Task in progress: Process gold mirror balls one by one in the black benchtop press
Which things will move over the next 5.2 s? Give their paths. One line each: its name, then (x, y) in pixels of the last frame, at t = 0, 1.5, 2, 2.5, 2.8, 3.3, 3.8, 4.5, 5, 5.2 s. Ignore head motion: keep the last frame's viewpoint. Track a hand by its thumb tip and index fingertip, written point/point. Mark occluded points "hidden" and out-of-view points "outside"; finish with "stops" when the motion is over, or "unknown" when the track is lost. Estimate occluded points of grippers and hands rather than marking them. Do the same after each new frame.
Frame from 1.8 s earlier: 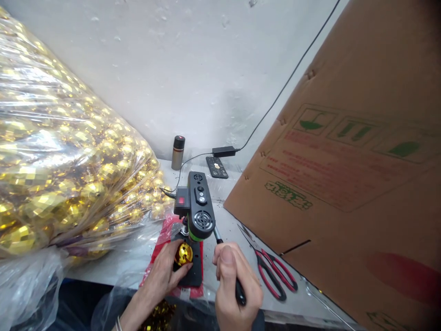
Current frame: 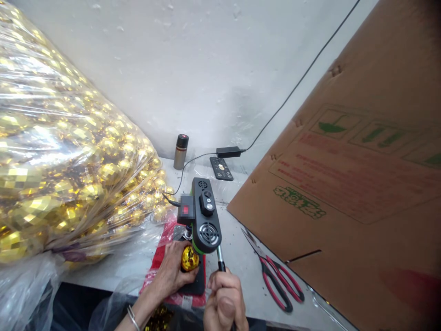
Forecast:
press lever with black grip: (223, 273) (227, 276) (229, 284) (240, 281) (237, 282) (236, 284) (224, 274) (223, 273) (222, 274) (216, 277)
gold mirror ball: hidden hidden (168, 218) (177, 240) (183, 256) (187, 257) (190, 258) stops
left hand: (191, 268)/(190, 251) (159, 228)/(171, 216) (172, 219)/(172, 213) unknown
right hand: (225, 294)/(208, 305) (226, 278)/(213, 303) (226, 279)/(216, 302) (235, 260)/(227, 289) (232, 267)/(224, 293) (233, 274)/(222, 298) (230, 290)/(211, 303) (228, 292)/(209, 304) (227, 294)/(209, 305) (220, 294)/(205, 304)

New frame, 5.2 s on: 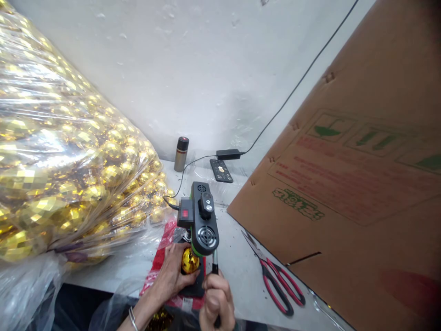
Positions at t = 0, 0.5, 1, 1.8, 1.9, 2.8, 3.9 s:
press lever with black grip: (216, 278) (235, 281) (230, 283) (240, 282) (239, 283) (230, 278) (223, 272)
gold mirror ball: hidden hidden hidden (174, 249) (179, 250) (189, 260) (190, 260)
left hand: (193, 269)/(191, 253) (190, 274)/(189, 252) (153, 225)/(159, 219) (176, 248)/(171, 239) (183, 253)/(176, 239) (191, 273)/(193, 249) (192, 273)/(192, 253)
right hand: (220, 294)/(205, 305) (230, 275)/(218, 295) (226, 276)/(217, 304) (234, 260)/(227, 290) (233, 264)/(225, 292) (227, 279)/(217, 307) (228, 293)/(210, 307)

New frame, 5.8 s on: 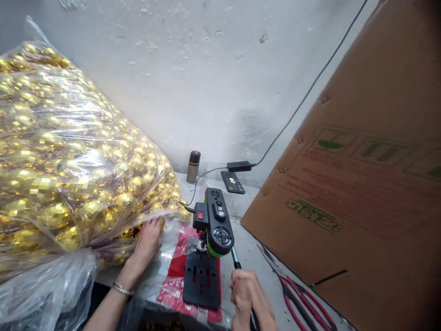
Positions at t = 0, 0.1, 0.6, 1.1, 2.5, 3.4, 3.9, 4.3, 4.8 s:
press lever with black grip: hidden (241, 279) (245, 285) (250, 282) (238, 279) (238, 279) (232, 280) (245, 278) (241, 278)
gold mirror ball: hidden hidden (174, 236) (197, 264) (204, 270) (205, 271) (205, 271) (205, 272) hidden
left hand: (155, 230)/(165, 222) (156, 228)/(165, 224) (179, 235)/(176, 231) (199, 268)/(194, 252) (206, 281)/(206, 260) (206, 282)/(206, 264) (207, 282)/(206, 264) (206, 286)/(206, 263) (164, 233)/(169, 229)

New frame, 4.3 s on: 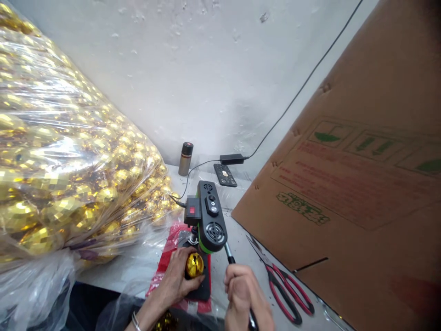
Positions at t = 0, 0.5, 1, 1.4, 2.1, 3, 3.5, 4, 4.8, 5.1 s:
press lever with black grip: (236, 275) (232, 276) (232, 283) (241, 281) (241, 284) (229, 275) (229, 275) (228, 275) (220, 273) (223, 273)
gold mirror ball: hidden hidden hidden (178, 258) (200, 266) (197, 261) (196, 262) (196, 261) (194, 261) (189, 273)
left hand: (196, 278)/(196, 256) (153, 228)/(159, 224) unknown
right hand: (235, 277)/(224, 299) (230, 280)/(221, 305) (230, 280)/(221, 305) (235, 266)/(227, 290) (234, 275)/(225, 295) (234, 290)/(216, 306) (233, 292)/(217, 308) (232, 293)/(215, 305) (221, 289)/(208, 300) unknown

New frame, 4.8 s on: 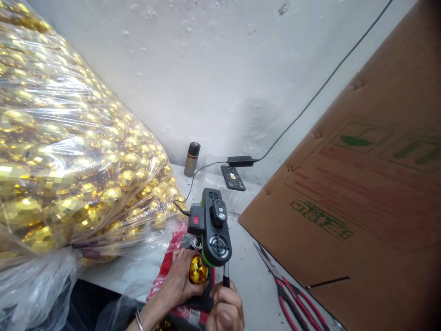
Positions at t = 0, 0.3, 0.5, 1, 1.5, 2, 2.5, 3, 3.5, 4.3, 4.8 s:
press lever with black grip: (226, 285) (230, 286) (232, 287) (241, 289) (252, 302) (255, 301) (253, 302) (253, 303) (244, 294) (235, 288) (235, 286)
gold mirror ball: (198, 269) (192, 283) (174, 303) (161, 322) hidden hidden hidden hidden hidden hidden hidden
gold mirror ball: hidden hidden hidden (162, 223) (172, 253) (179, 260) (192, 268) (196, 270) stops
left hand: (201, 282)/(200, 262) (194, 296)/(194, 265) (180, 327)/(179, 277) (163, 226)/(163, 226) (177, 247)/(176, 242) (177, 252)/(183, 254) (196, 279)/(193, 255) (200, 275)/(198, 259) stops

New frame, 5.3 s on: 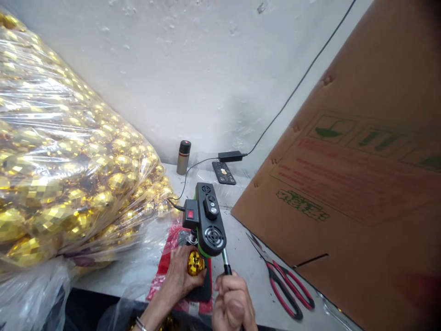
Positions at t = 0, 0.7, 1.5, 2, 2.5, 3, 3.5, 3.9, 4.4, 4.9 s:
press lever with black grip: (229, 275) (221, 280) (232, 278) (242, 283) (244, 283) (244, 286) (243, 287) (243, 288) (231, 279) (230, 278)
gold mirror ball: hidden hidden hidden (162, 244) (172, 254) (178, 252) (190, 263) (194, 262) stops
right hand: (236, 297)/(218, 310) (224, 296)/(210, 304) (232, 279)/(222, 303) (238, 272)/(230, 297) (236, 265)/(234, 296) (236, 268)/(230, 298) (235, 272)/(229, 298) (235, 276)/(229, 300) (236, 294)/(219, 310) (235, 295)/(219, 311)

